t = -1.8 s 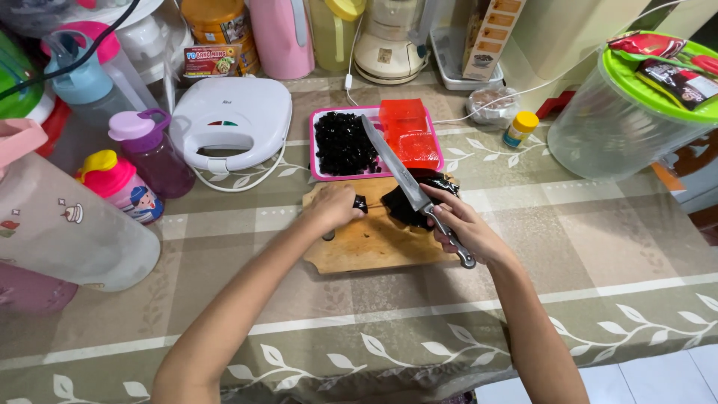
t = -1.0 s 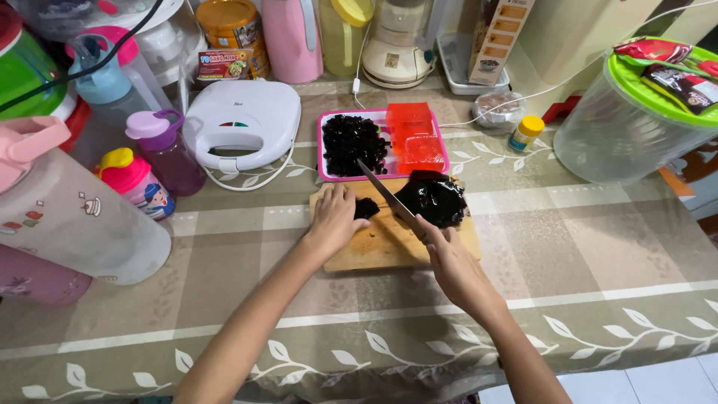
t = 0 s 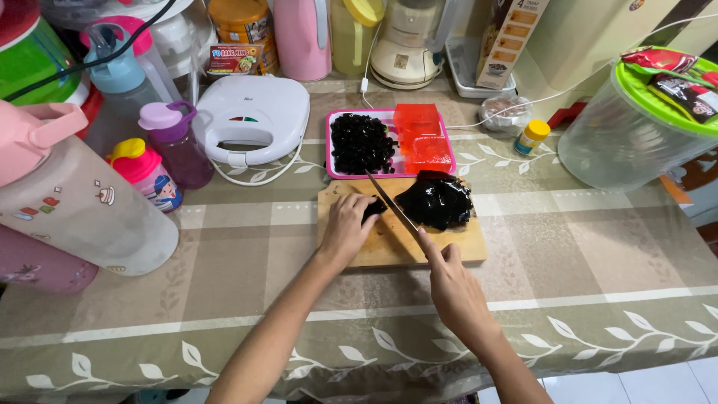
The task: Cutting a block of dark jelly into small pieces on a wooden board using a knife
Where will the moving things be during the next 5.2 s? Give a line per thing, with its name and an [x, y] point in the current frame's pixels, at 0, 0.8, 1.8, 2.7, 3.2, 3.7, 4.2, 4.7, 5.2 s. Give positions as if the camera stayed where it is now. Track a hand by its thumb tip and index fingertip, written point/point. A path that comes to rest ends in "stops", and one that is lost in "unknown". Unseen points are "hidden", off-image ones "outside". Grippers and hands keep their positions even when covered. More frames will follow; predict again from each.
steel kitchen knife: [408, 223] [408, 224] [408, 229] [412, 235] [403, 230] [410, 240] [400, 231] stops
right hand: [446, 275]/[422, 232] [447, 275]/[421, 232] [442, 274]/[418, 234] [449, 280]/[425, 240] [441, 276]/[415, 237] [449, 283]/[427, 247] [440, 276]/[416, 240] [428, 286]/[411, 241] [443, 284]/[415, 244]

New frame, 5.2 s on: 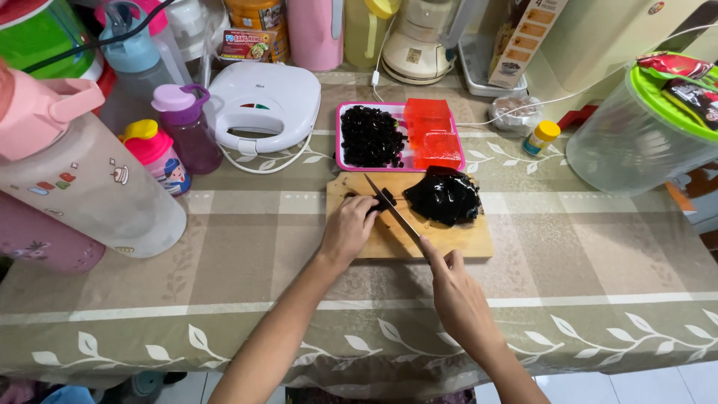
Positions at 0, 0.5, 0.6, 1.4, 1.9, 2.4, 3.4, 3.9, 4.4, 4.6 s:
steel kitchen knife: [408, 228] [401, 224] [401, 223] [399, 227] [408, 233] [396, 230] [391, 232] [416, 255] [430, 255] [425, 244]
left hand: [374, 215]/[378, 201] [378, 213]/[379, 205] [377, 213]/[378, 205] [373, 217]/[372, 203] [372, 218]/[369, 204] [369, 217]/[370, 205] [364, 215]/[365, 211] [342, 199]/[346, 189] [372, 216]/[371, 191] [376, 225]/[373, 193]
right hand: [450, 279]/[424, 238] [430, 280]/[412, 230] [433, 273]/[413, 232] [432, 270]/[412, 235] [446, 285]/[423, 245] [431, 275]/[410, 239] [428, 283]/[405, 240] [456, 302]/[430, 264] [462, 267]/[447, 261] [456, 257]/[442, 251]

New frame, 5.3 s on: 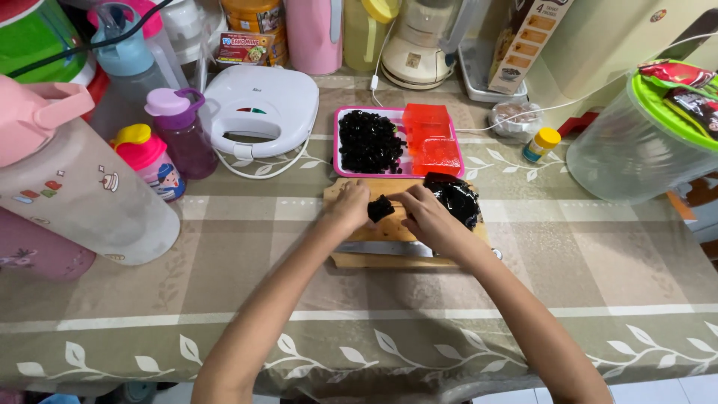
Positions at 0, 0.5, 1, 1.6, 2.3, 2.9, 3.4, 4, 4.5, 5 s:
small portion of dark jelly: [379, 209] [378, 209] [378, 201] [380, 148] [376, 211] [374, 210] [374, 169] hidden hidden hidden
left hand: [369, 221]/[364, 193] [360, 217]/[359, 192] [377, 218]/[372, 190] [373, 157]/[381, 132] [367, 223]/[365, 189] [372, 227]/[370, 209] [378, 178]/[377, 160] [356, 166]/[361, 148] [344, 198]/[348, 184] [344, 201]/[348, 188]
right hand: [404, 225]/[390, 199] [388, 226]/[380, 202] [376, 217]/[377, 197] [388, 154]/[381, 135] [378, 219]/[374, 199] [376, 226]/[373, 210] [376, 179]/[376, 163] [371, 188]/[361, 177] [379, 224]/[369, 217] [371, 220]/[366, 211]

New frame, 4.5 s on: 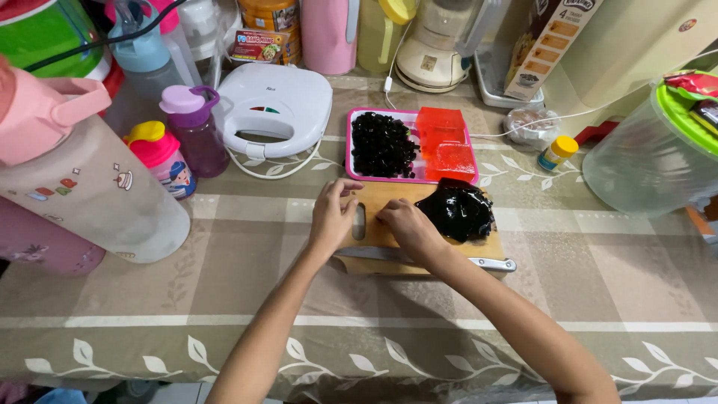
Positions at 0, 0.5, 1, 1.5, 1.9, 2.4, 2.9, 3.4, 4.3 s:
right hand: [389, 228]/[379, 221] [381, 224]/[376, 214] [382, 165]/[377, 153] [381, 192]/[371, 183] [384, 233]/[374, 230] [372, 217]/[371, 214] [377, 201]/[372, 194] [376, 144]/[370, 139] [437, 202]/[420, 195]

